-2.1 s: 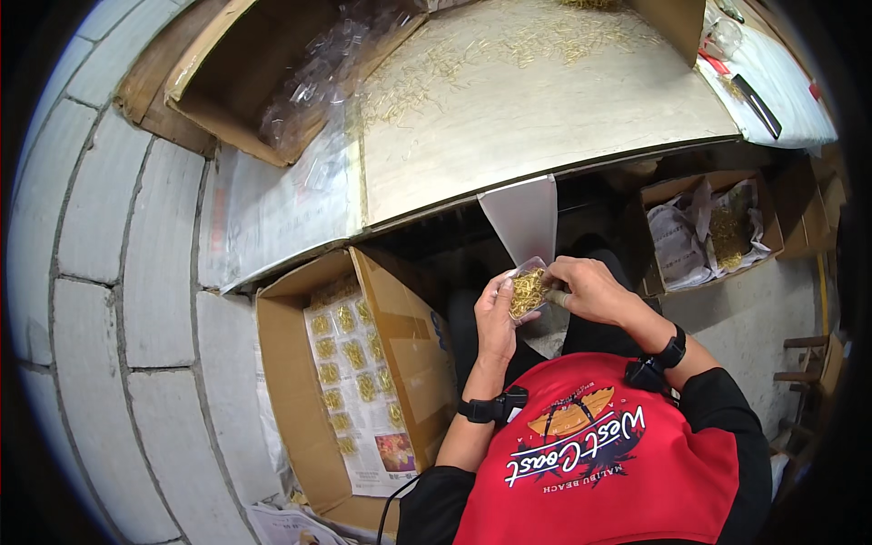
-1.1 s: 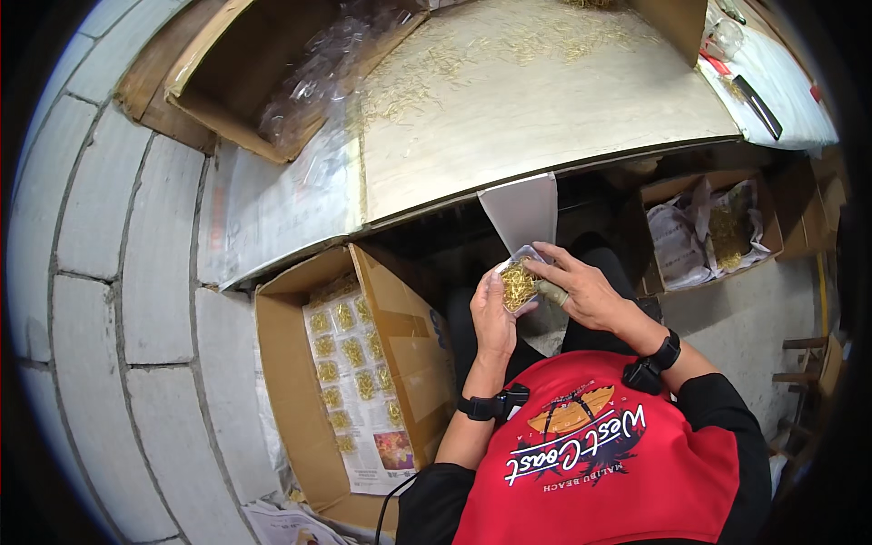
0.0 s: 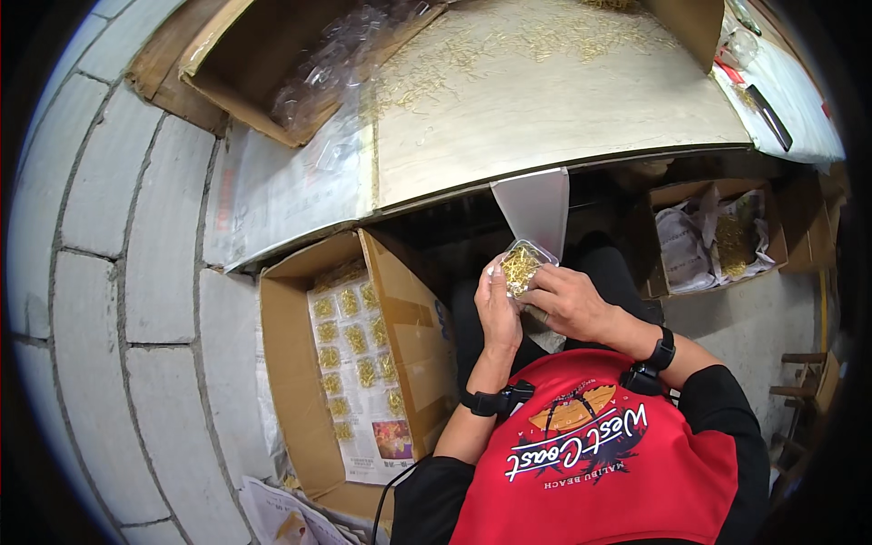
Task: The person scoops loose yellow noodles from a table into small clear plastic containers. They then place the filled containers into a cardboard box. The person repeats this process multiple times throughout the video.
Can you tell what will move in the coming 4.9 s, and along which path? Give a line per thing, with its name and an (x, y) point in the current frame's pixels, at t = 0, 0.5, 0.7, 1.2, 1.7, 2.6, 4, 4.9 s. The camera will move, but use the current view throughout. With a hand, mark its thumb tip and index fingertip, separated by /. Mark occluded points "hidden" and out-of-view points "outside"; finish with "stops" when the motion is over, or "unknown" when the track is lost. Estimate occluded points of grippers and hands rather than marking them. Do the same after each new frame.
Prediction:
small clear plastic container: (522, 268) (525, 273) (518, 280) (394, 250) (349, 407) (368, 407) stops
small clear plastic container: hidden hidden hidden hidden hidden (324, 151) (508, 297) (544, 293)
left hand: (493, 268)/(509, 254) (498, 264)/(517, 253) (491, 260)/(507, 249) (351, 245)/(369, 233) (342, 409)/(346, 400) (310, 367)/(308, 356) (495, 283)/(506, 281) (532, 275)/(545, 276)
right hand: (532, 308)/(531, 300) (554, 285)/(548, 262) (532, 302)/(513, 263) (524, 245)/(502, 212) (559, 258)/(537, 237) (577, 189)/(571, 168) (491, 120)/(488, 99) (534, 52)/(532, 42)

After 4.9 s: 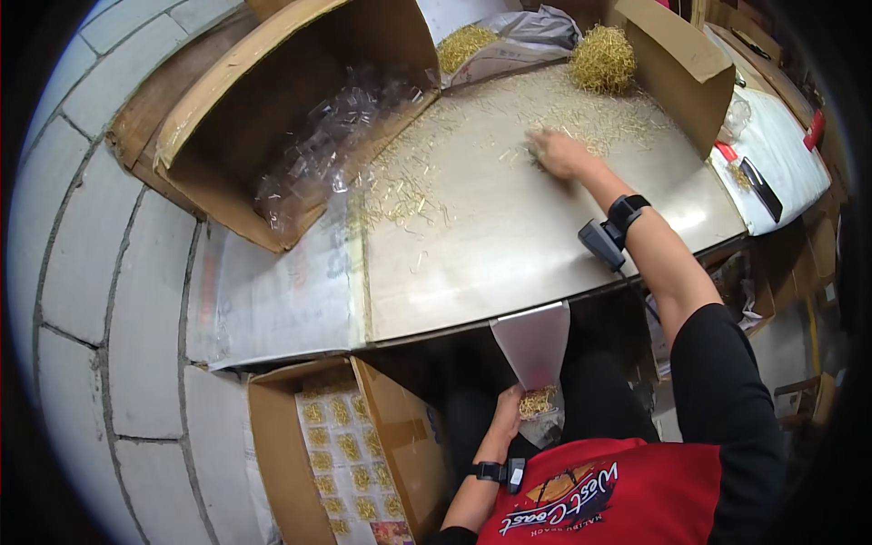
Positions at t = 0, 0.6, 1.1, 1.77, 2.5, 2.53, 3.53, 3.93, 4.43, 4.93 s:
small clear plastic container: (538, 403) (541, 398) (545, 392) (531, 426) (523, 420) (525, 420) (527, 407) (543, 391) (538, 417) (503, 414)
left hand: (525, 381)/(537, 379) (516, 373)/(536, 376) (521, 370)/(541, 367) (505, 387)/(524, 386) (503, 392)/(517, 383) (505, 392)/(517, 383) (503, 387)/(525, 387) (515, 366)/(534, 364) (518, 389)/(536, 392) (470, 389)/(491, 385)
right hand: (534, 151)/(530, 137) (526, 241)/(524, 212) (571, 378)/(557, 362) (538, 422)/(525, 394) (543, 421)/(527, 390) (542, 421)/(526, 391) (532, 265)/(519, 243) (501, 314)/(487, 286) (584, 379)/(577, 365) (550, 410)/(537, 390)

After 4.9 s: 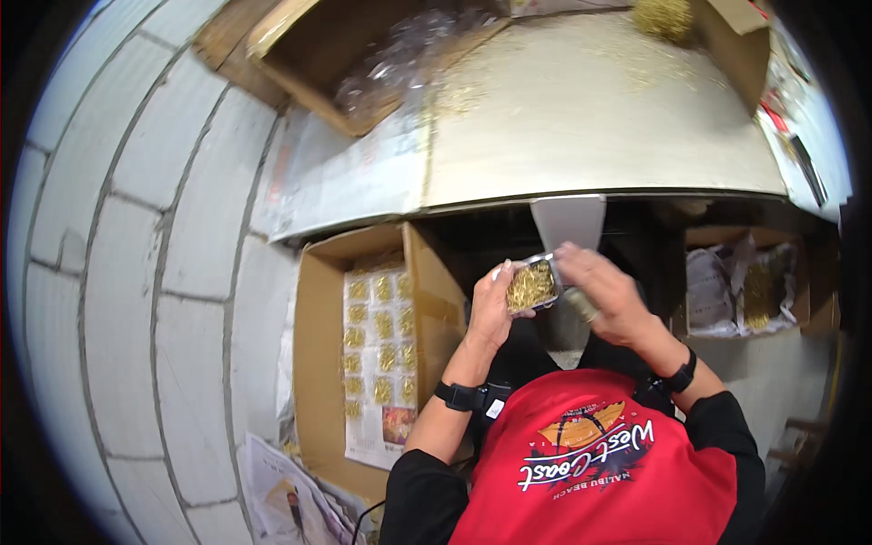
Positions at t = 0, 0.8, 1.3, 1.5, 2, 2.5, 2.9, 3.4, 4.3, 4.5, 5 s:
small clear plastic container: (531, 283) (398, 425) hidden hidden hidden hidden hidden hidden (406, 425) stops
small clear plastic container: hidden hidden hidden hidden (434, 141) (502, 286) (571, 310) (579, 297) (546, 307) (554, 297) (548, 292)
left hand: (507, 261)/(528, 266) (402, 425)/(405, 421) (385, 396)/(390, 395) (365, 273)/(369, 272) (425, 139)/(420, 142) (481, 283)/(491, 279) (555, 277)/(571, 285) (561, 278)/(578, 282) (530, 280)/(548, 285) (531, 275)/(549, 275) (541, 282)/(549, 269)
right hand: (576, 294)/(566, 263) (576, 280)/(555, 261) (583, 238)/(566, 215) (639, 114)/(634, 86) (560, 96)/(560, 75) (597, 116)/(599, 102) (538, 167)/(535, 144) (591, 263)/(578, 236) (556, 323)/(547, 293) (556, 314)/(548, 285) (561, 309)/(553, 276)

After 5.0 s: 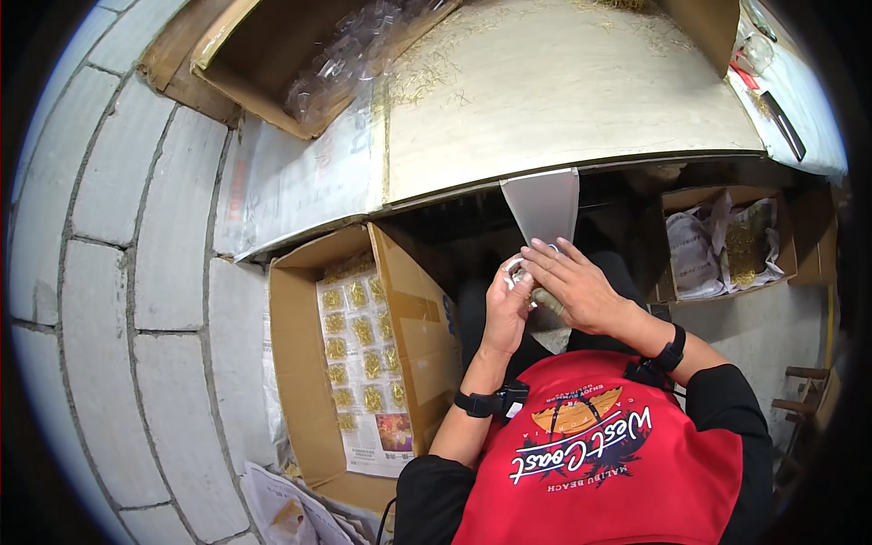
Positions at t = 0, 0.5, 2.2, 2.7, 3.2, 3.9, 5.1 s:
small clear plastic container: (526, 279) (527, 279) (510, 272) (508, 297) (554, 291) (545, 308) (444, 418)
left hand: (517, 270)/(524, 254) (495, 269)/(520, 258) (518, 293)/(500, 260) (477, 292)/(497, 283) (528, 270)/(546, 270) (526, 282)/(542, 290) (393, 416)/(395, 408)
right hand: (542, 295)/(530, 262) (537, 309)/(519, 275) (524, 213)/(510, 183) (459, 116)/(453, 99) (541, 144)/(531, 123) (598, 278)/(587, 260) (583, 271)/(560, 260)

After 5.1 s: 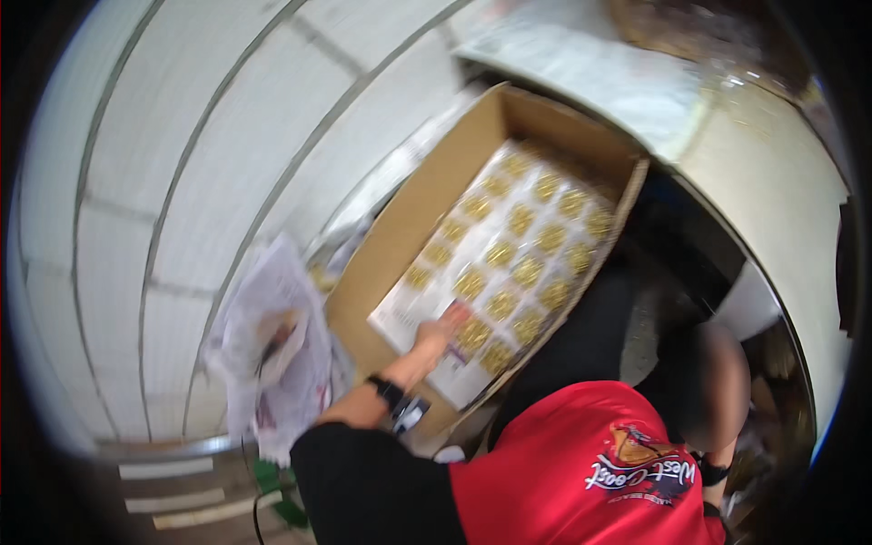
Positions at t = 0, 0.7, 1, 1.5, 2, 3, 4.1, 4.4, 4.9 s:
small clear plastic container: hidden hidden (673, 92) (666, 93) (674, 279) (673, 348) (678, 345) (690, 330) (694, 337)
left hand: (458, 317)/(460, 310) (623, 157)/(629, 149) (651, 88)/(643, 87) (653, 85)/(647, 86) (662, 272)/(665, 254) (678, 320)/(684, 330) (683, 313)/(683, 320) (688, 304)/(692, 311) (692, 319)/(703, 315)

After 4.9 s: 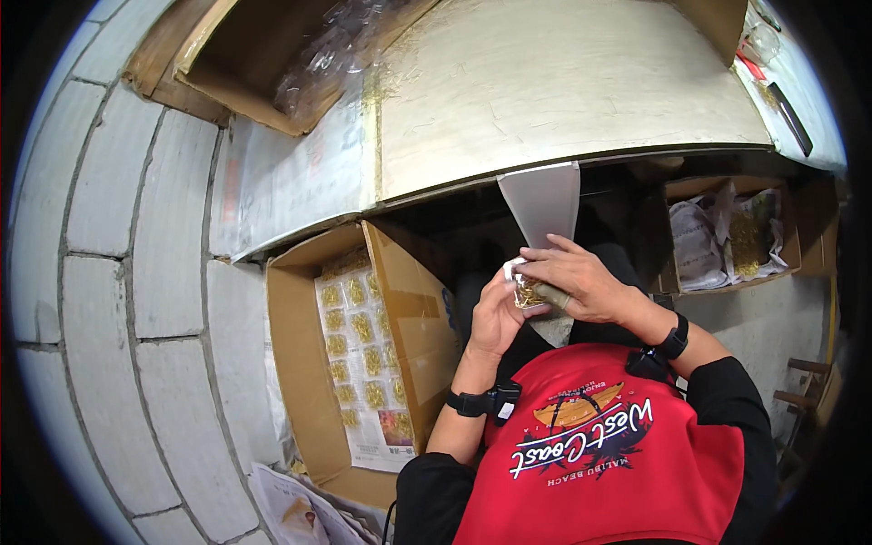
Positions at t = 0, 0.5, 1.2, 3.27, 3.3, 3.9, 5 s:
small clear plastic container: (527, 285) (530, 279) (515, 282) (546, 298) (546, 298) (541, 285) (513, 272)
left hand: (509, 276)/(526, 255) (519, 280)/(520, 257) (502, 275)/(505, 266) (524, 275)/(542, 279) (522, 275)/(542, 279) (520, 267)/(537, 262) (506, 291)/(502, 254)
right hand: (544, 294)/(523, 267) (548, 292)/(530, 254) (550, 240)/(534, 212) (567, 287)/(556, 267) (562, 291)/(550, 269) (566, 301)/(545, 279) (590, 267)/(578, 242)

